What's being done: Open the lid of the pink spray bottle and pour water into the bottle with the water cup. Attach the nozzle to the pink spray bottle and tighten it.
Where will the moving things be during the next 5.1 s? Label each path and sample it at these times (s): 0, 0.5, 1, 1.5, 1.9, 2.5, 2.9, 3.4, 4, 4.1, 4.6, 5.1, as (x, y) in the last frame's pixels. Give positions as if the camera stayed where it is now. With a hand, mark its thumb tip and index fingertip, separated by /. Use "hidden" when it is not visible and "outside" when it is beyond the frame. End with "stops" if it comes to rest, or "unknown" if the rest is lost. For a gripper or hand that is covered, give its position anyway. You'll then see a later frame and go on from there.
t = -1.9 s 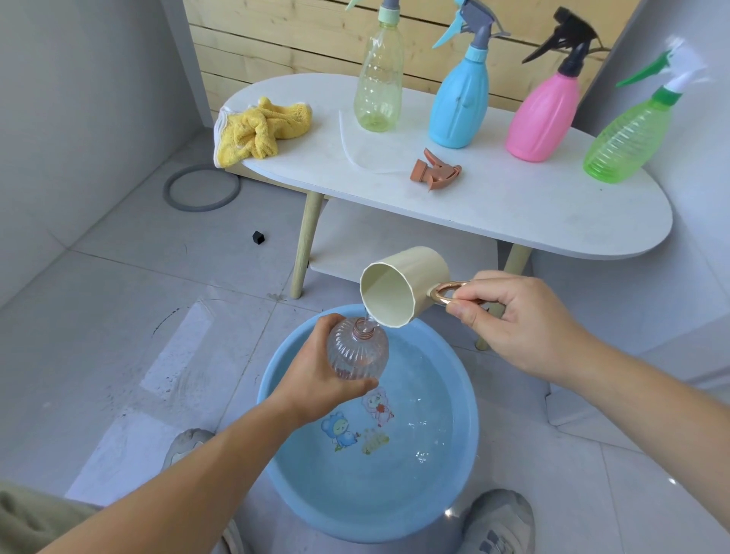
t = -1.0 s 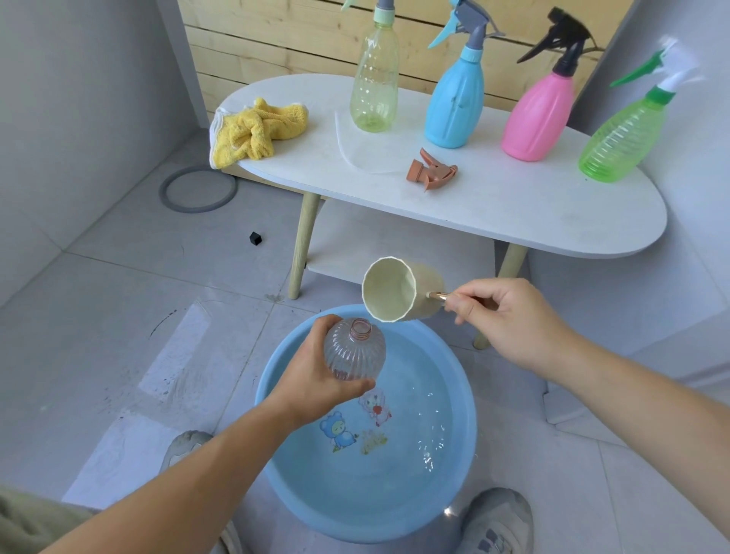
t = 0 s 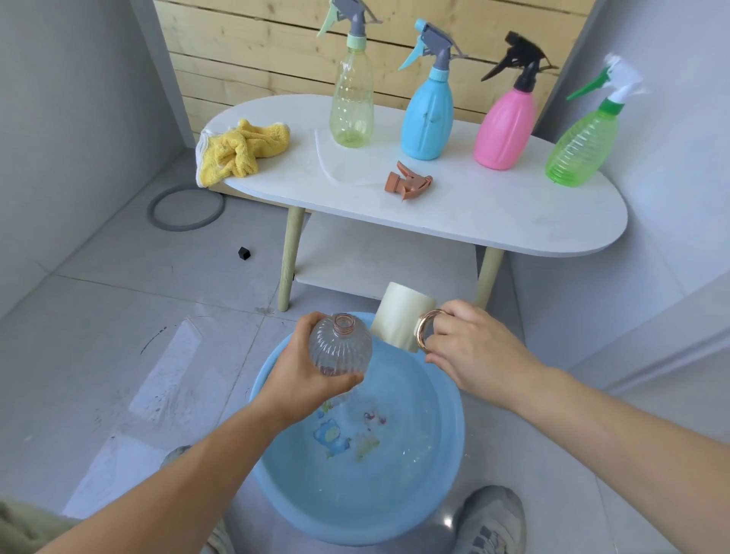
clear pink ribbed bottle: (340, 346) (357, 298) (407, 216) (430, 206) (388, 188) (342, 179) (361, 156) (379, 155) (383, 158) stops
brownish-pink spray nozzle with tube: (408, 183) (408, 183) (408, 183) (408, 183) (408, 183) (412, 167) (517, 42) (534, 38) (535, 31) (529, 30) (509, 29) (491, 18)
cream mug with metallic ring handle: (403, 316) (455, 261) (529, 181) (537, 187) (534, 154) stops
left hand: (360, 376)/(333, 321) (374, 331)/(353, 270) (430, 242)/(402, 175) (446, 233)/(428, 171) (412, 214)/(384, 157) (367, 200)/(334, 147) (386, 174)/(349, 126) (401, 168)/(365, 126) (404, 168)/(364, 120) (401, 169)/(366, 122) stops
right hand: (429, 366)/(440, 359) (519, 240)/(508, 255) (591, 181)/(583, 196) (597, 173)/(581, 177) (455, 138)/(453, 155) (394, 169)/(400, 173) (479, 75)/(490, 33) (507, 48)/(503, 27) (542, 29)/(512, 33) (536, 31)/(503, 38) (490, 48)/(480, 32) (499, 6)/(466, 26)

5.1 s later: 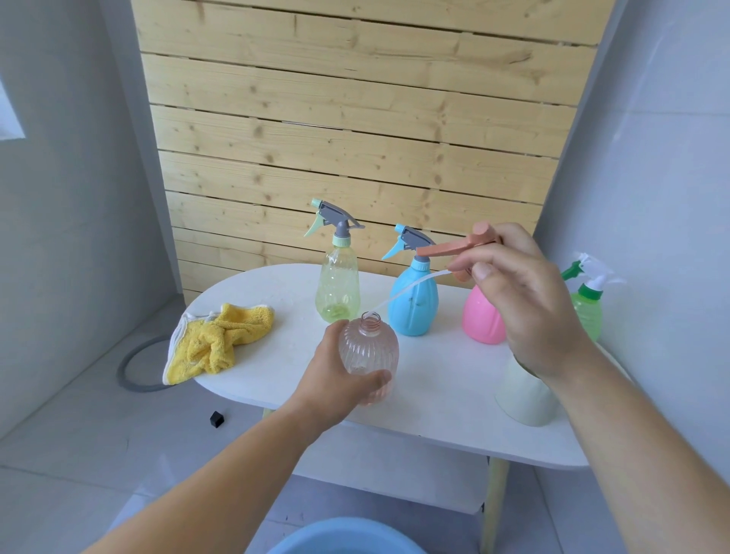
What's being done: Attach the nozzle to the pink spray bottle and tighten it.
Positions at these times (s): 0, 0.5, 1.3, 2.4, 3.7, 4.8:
clear pink ribbed bottle: (370, 356) (369, 356) (369, 354) (369, 356) (370, 357) (329, 313)
brownish-pink spray nozzle with tube: (465, 247) (423, 251) (372, 268) (355, 293) (357, 295) (327, 240)
left hand: (385, 371)/(354, 321) (385, 372)/(352, 320) (386, 370)/(348, 317) (384, 372)/(349, 318) (385, 374)/(349, 318) (335, 341)/(321, 291)
right hand: (476, 263)/(445, 271) (443, 270)/(409, 281) (383, 280)/(344, 264) (352, 320)/(338, 269) (359, 323)/(350, 294) (358, 307)/(351, 285)

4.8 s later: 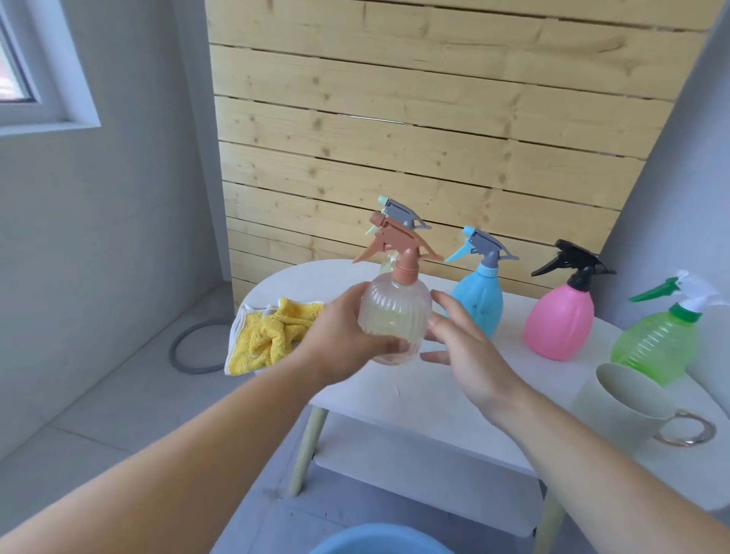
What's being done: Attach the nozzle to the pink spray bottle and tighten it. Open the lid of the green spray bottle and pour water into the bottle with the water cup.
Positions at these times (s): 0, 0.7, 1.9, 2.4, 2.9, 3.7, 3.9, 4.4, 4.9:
clear pink ribbed bottle: (395, 318) (325, 267) (325, 274) stops
brownish-pink spray nozzle with tube: (398, 241) (320, 209) (321, 220) stops
tall clear pale green bottle: (395, 284) (395, 284) (394, 282) (412, 304) (512, 448) outside (484, 544) outside (404, 543)
grey and pale green spray nozzle with tube: (401, 214) (401, 214) (398, 218) (434, 228) (580, 324) (569, 406) (563, 398) (571, 334) (516, 388)
left hand: (403, 348)/(387, 293) (324, 282)/(321, 246) (401, 288)/(374, 254) (427, 321)/(405, 276) (533, 482)/(506, 397) outside/(516, 498) (536, 547)/(502, 489) outside/(471, 500) (440, 553)/(408, 483)
right hand: (430, 315)/(421, 290) (334, 264)/(342, 241) (404, 263)/(416, 250) (426, 271)/(436, 261) (541, 359)/(556, 364) (537, 427)/(555, 428) (534, 418)/(529, 406) (554, 358)/(559, 343) (493, 382)/(528, 383)

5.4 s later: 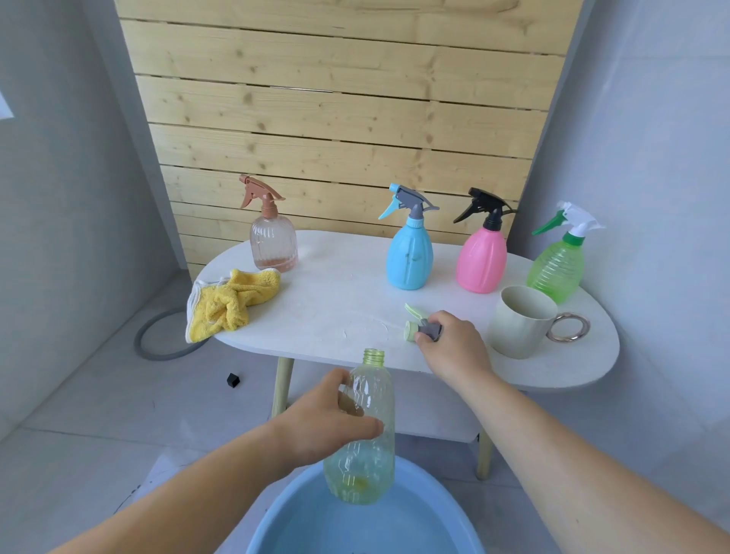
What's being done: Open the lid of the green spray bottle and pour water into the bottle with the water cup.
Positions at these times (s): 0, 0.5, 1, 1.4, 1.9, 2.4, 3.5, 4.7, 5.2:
cream mug with metallic ring handle: (522, 321) (522, 321) (521, 320) (465, 374) (397, 530) (400, 537) (382, 536) (392, 471) (391, 464)
tall clear pale green bottle: (362, 432) (419, 428) (438, 445) (389, 474) (344, 553) outside outside (348, 544) (350, 539)
left hand: (383, 425)/(366, 389) (434, 438)/(421, 392) (455, 462)/(441, 406) (405, 500)/(395, 438) outside/(342, 514) outside/(331, 549) outside/(327, 546) outside/(351, 505) outside/(349, 496)
right hand: (420, 331)/(428, 322) (576, 297)/(564, 296) (571, 329)/(570, 345) (517, 393)/(532, 424) (425, 538)/outside (418, 552)/outside (413, 538)/outside (446, 480)/(452, 515) (442, 476)/(431, 481)

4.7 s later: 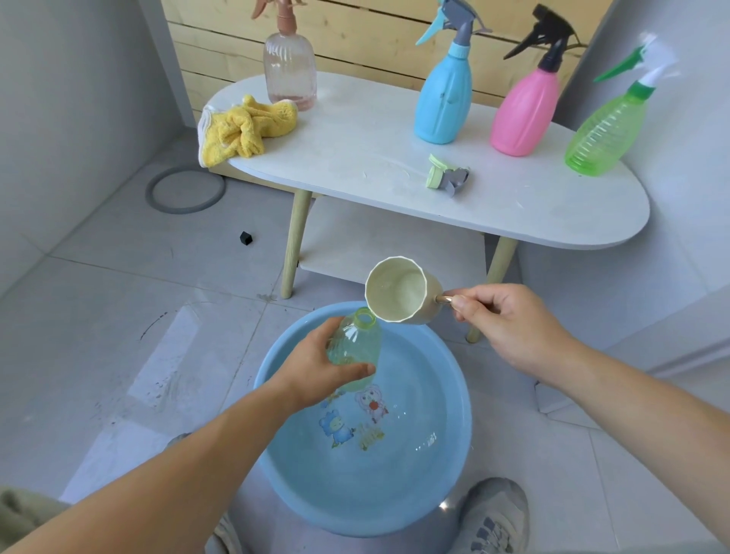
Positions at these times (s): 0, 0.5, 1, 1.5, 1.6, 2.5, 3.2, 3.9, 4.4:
cream mug with metallic ring handle: (403, 290) (402, 287) (402, 283) (405, 278) (407, 277) (406, 271) (405, 268) (400, 265) (397, 263)
right hand: (454, 297)/(455, 322) (451, 293)/(439, 299) (448, 291)/(439, 299) (447, 287)/(442, 296) (449, 287)/(443, 297) (450, 285)/(449, 300) stops

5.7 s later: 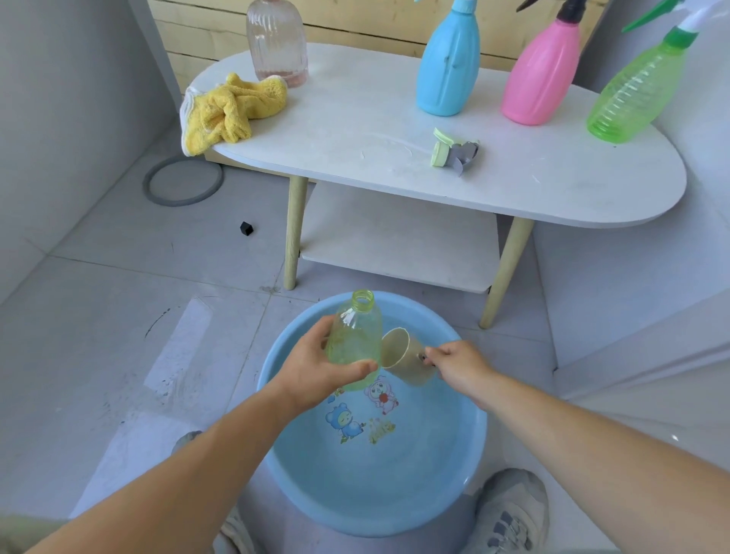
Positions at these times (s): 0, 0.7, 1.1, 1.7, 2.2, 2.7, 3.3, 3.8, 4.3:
cream mug with metallic ring handle: (406, 356) (404, 360) (401, 367) (397, 344) (425, 285) (421, 269) (418, 267) (422, 260) (425, 255)
left hand: (375, 367)/(359, 328) (369, 362)/(355, 325) (369, 364)/(356, 329) (363, 359)/(348, 322) (380, 362)/(362, 316) stops
right hand: (426, 349)/(424, 369) (414, 369)/(434, 389) (415, 374)/(438, 388) (427, 344)/(436, 363) (483, 286)/(475, 314) (488, 270)/(464, 279) (480, 275)/(475, 299) (481, 273)/(478, 295) (480, 268)/(474, 286)

